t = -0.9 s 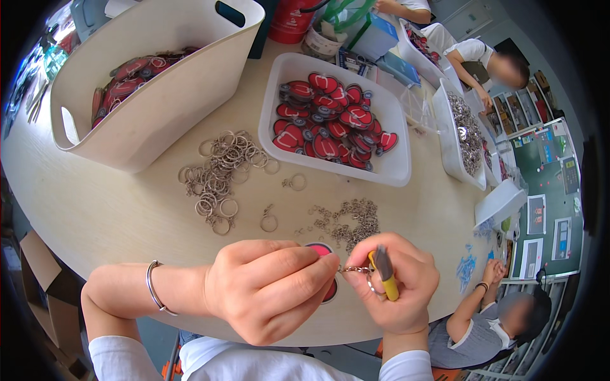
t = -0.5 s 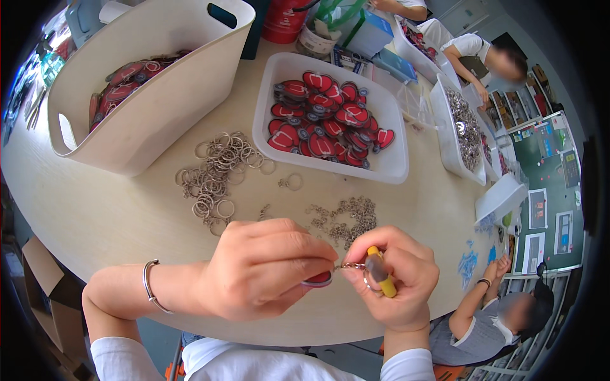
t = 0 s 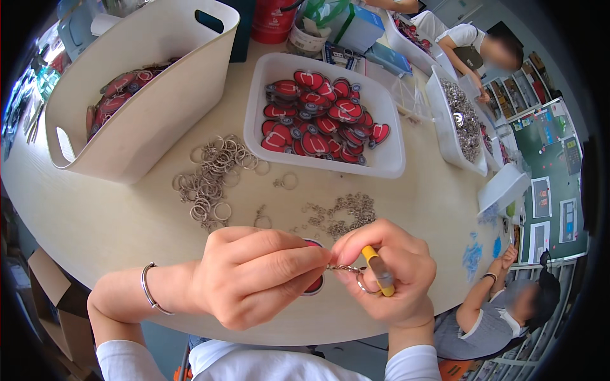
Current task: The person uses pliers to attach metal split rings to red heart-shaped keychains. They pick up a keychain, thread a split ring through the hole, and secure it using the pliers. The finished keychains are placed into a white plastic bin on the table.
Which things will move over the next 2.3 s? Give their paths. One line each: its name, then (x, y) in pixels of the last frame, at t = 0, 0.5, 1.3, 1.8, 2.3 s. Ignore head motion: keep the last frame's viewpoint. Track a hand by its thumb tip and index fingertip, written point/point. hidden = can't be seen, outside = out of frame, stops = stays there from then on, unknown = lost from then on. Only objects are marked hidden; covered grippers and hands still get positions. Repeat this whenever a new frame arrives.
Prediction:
yellow-handled pliers: (379, 271) (390, 262) (358, 231) (375, 236) (380, 217)
red keychain charm: (310, 268) (304, 270) (299, 259) (265, 250) (295, 247)
metal split ring with short chain: (358, 275) (360, 269) (349, 258) (301, 235) hidden
left hand: (303, 269)/(308, 263) (298, 266)/(317, 256) (276, 260)/(306, 258) (266, 236)/(285, 232) (293, 249)/(309, 242)
right hand: (341, 272)/(362, 276) (343, 273)/(367, 278) (330, 273)/(348, 255) (348, 270)/(363, 242) (321, 251)/(330, 233)

